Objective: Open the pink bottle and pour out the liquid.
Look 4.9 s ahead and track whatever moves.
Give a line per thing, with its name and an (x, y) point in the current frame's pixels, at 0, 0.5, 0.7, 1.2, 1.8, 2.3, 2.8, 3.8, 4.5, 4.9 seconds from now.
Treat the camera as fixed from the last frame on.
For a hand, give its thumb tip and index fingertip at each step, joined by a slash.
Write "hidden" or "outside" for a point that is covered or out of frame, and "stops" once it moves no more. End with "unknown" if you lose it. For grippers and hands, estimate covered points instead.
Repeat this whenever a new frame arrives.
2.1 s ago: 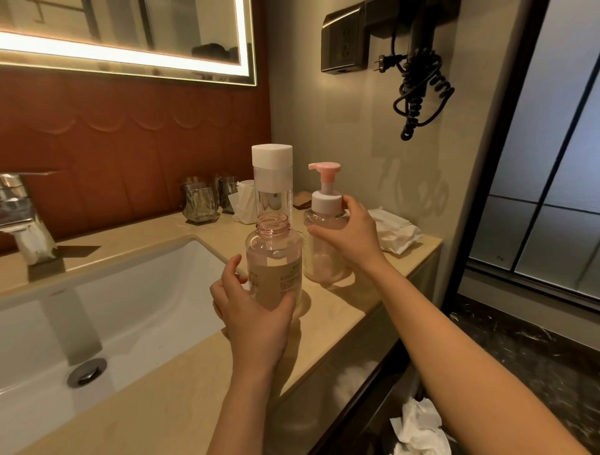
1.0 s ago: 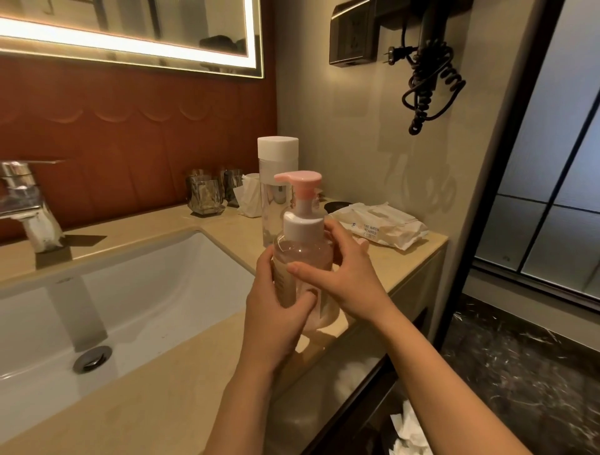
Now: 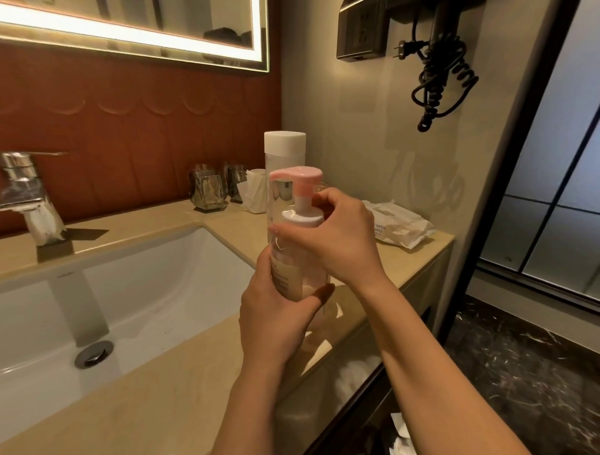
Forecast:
pink and white pump head: (303, 203) (303, 204) (304, 202) (303, 201) (302, 200) (301, 201) (298, 199) (300, 198) (302, 198) (330, 168)
left hand: (337, 284)/(290, 238) (339, 286)/(293, 240) (338, 286)/(297, 245) (336, 285)/(292, 238) (336, 287)/(288, 237) (333, 287)/(287, 234) (334, 283)/(285, 236) (334, 284)/(282, 238) (332, 287)/(284, 239) (327, 285)/(276, 229)
right hand: (269, 224)/(299, 192) (277, 224)/(285, 204) (263, 220)/(304, 186) (291, 221)/(293, 197) (275, 221)/(301, 196) (270, 222)/(309, 199) (288, 214)/(293, 195) (261, 229)/(295, 201) (264, 224)/(291, 200) (295, 188)/(335, 149)

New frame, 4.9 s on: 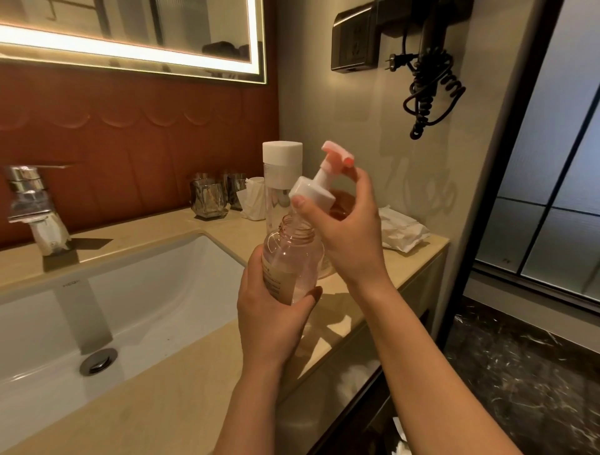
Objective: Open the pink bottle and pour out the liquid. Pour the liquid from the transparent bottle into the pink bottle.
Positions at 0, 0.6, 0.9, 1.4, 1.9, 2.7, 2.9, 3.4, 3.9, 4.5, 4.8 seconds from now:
pink and white pump head: (322, 178) (414, 193) (435, 234) (407, 253) (363, 247) (352, 248) (352, 248) (352, 260) stops
tall transparent bottle: (279, 202) (279, 202) (279, 202) (279, 202) (279, 202) (279, 202) (279, 202) (279, 202) (281, 189) (240, 167) (178, 206)
white bottle cap: (282, 153) (282, 153) (282, 153) (282, 153) (282, 153) (282, 153) (282, 153) (282, 153) (278, 153) (238, 112) (184, 121)
left hand: (325, 288)/(275, 236) (321, 285)/(266, 237) (319, 285)/(265, 237) (320, 283)/(265, 238) (320, 282)/(266, 238) (323, 282)/(266, 236) (325, 280)/(265, 233) (323, 276)/(243, 232) (322, 272)/(238, 233) (310, 258)/(224, 226) (244, 259)/(135, 205)
right hand: (292, 197)/(329, 159) (388, 193)/(425, 176) (409, 227)/(451, 221) (377, 247)/(423, 238) (349, 249)/(361, 229) (346, 246)/(354, 229) (346, 250)/(353, 231) (315, 161)/(328, 145) (260, 175)/(275, 142) (216, 141)/(229, 89) (154, 160)/(162, 92)

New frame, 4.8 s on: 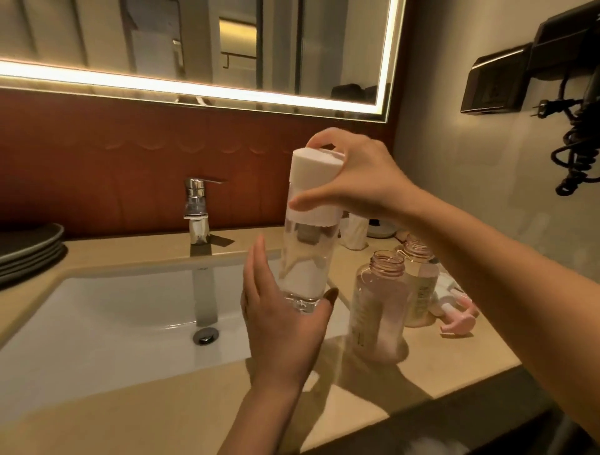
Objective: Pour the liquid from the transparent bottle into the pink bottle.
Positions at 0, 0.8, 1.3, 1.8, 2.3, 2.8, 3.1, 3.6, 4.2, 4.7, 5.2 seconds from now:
tall transparent bottle: (308, 246) (248, 335) (253, 332) (254, 334) (258, 330) (255, 332) (258, 330) (257, 331) (259, 330) (255, 328) (253, 328)
white bottle cap: (316, 169) (233, 245) (233, 243) (234, 248) (236, 245) (240, 242) (232, 246) (235, 242) (232, 241) (242, 239) (242, 237)
left hand: (337, 291)/(264, 228) (294, 309)/(236, 270) (292, 315)/(228, 267) (296, 320)/(241, 277) (299, 321)/(246, 273) (302, 319)/(239, 272) (301, 316)/(243, 272) (302, 317)/(239, 274) (299, 317)/(242, 271) (298, 321)/(242, 265) (289, 349)/(235, 258)
right hand: (287, 197)/(302, 142) (188, 284)/(207, 218) (160, 225)/(227, 240) (168, 253)/(187, 244) (223, 275)/(195, 220) (196, 238)/(214, 211) (197, 238)/(192, 197) (205, 253)/(184, 230) (196, 244)/(184, 204) (201, 220)/(216, 204) (193, 219)/(215, 192)

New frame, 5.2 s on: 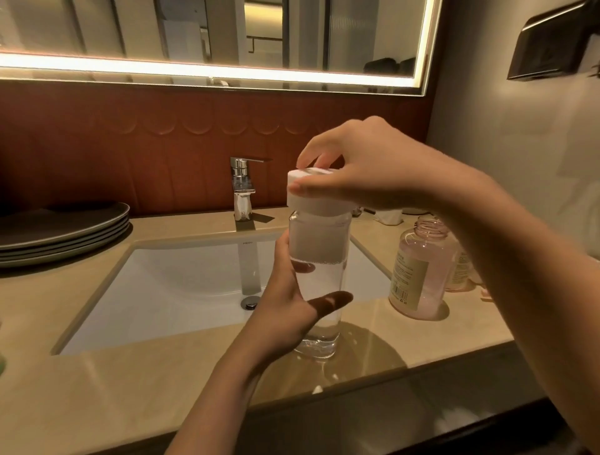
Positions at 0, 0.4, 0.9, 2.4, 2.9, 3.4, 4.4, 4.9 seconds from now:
tall transparent bottle: (318, 277) (318, 276) (315, 273) (347, 264) (350, 263) (364, 234) (346, 232) (344, 231)
white bottle cap: (320, 190) (319, 189) (423, 173) hidden (500, 302) stops
left hand: (352, 291)/(301, 217) (341, 301)/(301, 222) (349, 304)/(302, 223) (379, 289)/(335, 220) (384, 285)/(342, 224) (373, 272)/(368, 197) (344, 264)/(365, 196) (340, 261)/(366, 196)
right hand: (279, 177)/(288, 158) (286, 183)/(281, 162) (401, 158)/(402, 131) (417, 263)/(420, 276) (417, 257)/(421, 273) (400, 272)/(446, 216) (401, 265)/(446, 214) (392, 274)/(443, 222)

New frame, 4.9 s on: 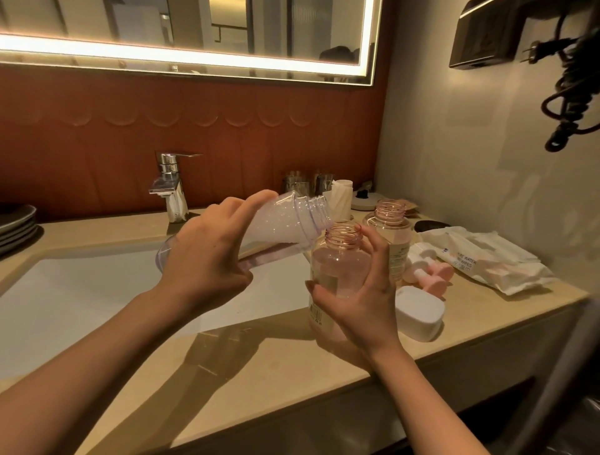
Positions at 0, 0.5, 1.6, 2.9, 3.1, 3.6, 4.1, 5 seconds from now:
tall transparent bottle: (251, 235) (248, 229) (244, 221) stops
left hand: (250, 270)/(274, 195) (239, 263)/(276, 190) (238, 249)/(282, 175) (242, 245)/(285, 170) stops

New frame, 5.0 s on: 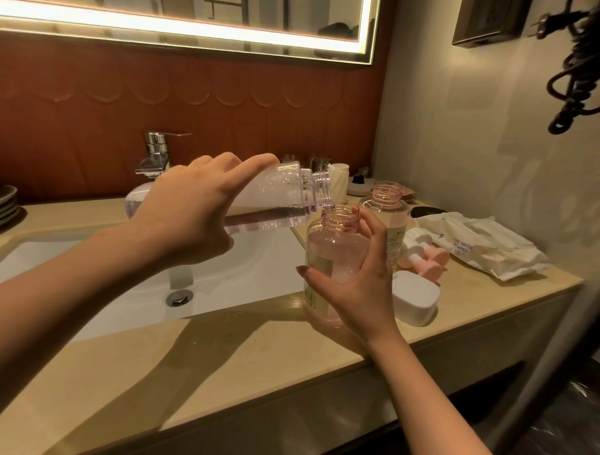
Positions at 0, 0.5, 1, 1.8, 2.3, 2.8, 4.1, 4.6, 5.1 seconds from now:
right hand: (297, 269)/(353, 207) (298, 269)/(355, 206) (298, 268)/(355, 205) (298, 269)/(352, 206) (299, 269)/(356, 206) (299, 271)/(353, 207) (335, 246)/(359, 196) (349, 243)/(352, 210) (350, 241)/(351, 210)

